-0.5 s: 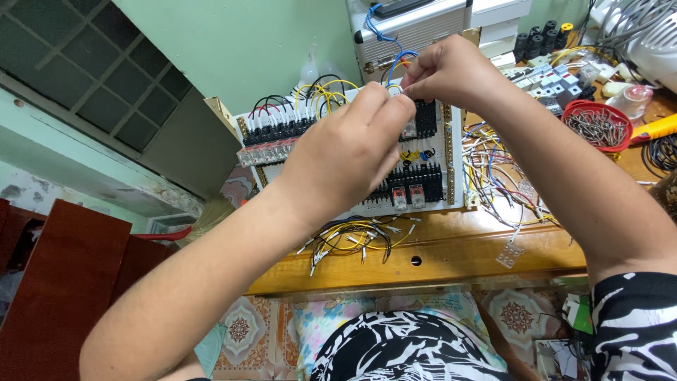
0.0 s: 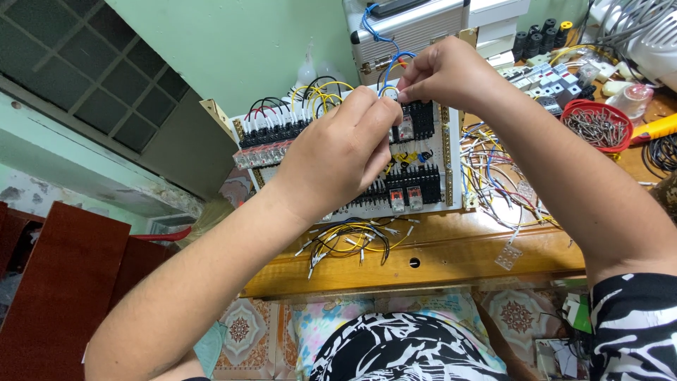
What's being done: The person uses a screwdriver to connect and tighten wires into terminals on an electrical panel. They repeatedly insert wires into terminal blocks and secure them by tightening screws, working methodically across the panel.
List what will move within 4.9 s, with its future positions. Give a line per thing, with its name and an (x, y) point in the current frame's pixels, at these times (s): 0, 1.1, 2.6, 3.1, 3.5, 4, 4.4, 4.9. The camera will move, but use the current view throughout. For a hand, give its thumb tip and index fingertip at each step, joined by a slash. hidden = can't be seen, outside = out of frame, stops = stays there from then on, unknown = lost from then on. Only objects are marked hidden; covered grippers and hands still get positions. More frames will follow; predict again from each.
left hand: (380, 140)/(394, 118) (435, 146)/(462, 137) (417, 122)/(419, 99) (393, 137)/(396, 115) (381, 142)/(382, 121) (378, 144)/(381, 127) (379, 143)/(381, 127) (399, 124)/(389, 120)
right hand: (397, 98)/(400, 92) (403, 97)/(402, 93) (409, 92)/(401, 89) (407, 87)/(400, 89) (407, 87)/(399, 87) (411, 88)/(402, 87) (415, 89)/(406, 92) (406, 94)/(406, 94)

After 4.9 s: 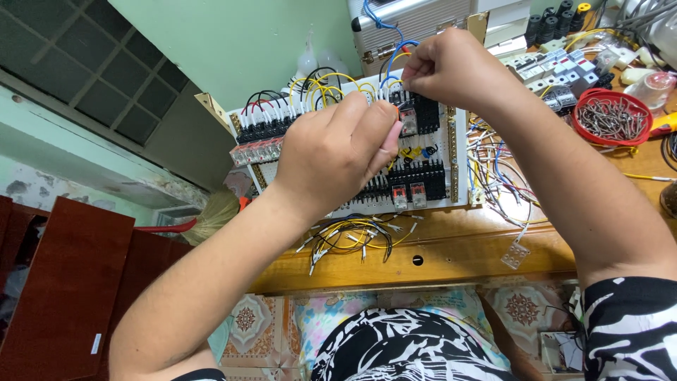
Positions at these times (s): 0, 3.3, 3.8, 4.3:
screwdriver with blue and orange handle: (397, 112) (348, 100) (354, 120) (372, 113)
short blue jumper wire: (390, 78) hidden (380, 88) (380, 88)
left hand: (396, 120)/(386, 117) (361, 105)/(342, 98) (350, 127)/(351, 116) (376, 128)/(381, 117)
right hand: (407, 84)/(407, 85) (499, 174)/(494, 155) (496, 174)/(493, 172) (431, 81)/(419, 79)

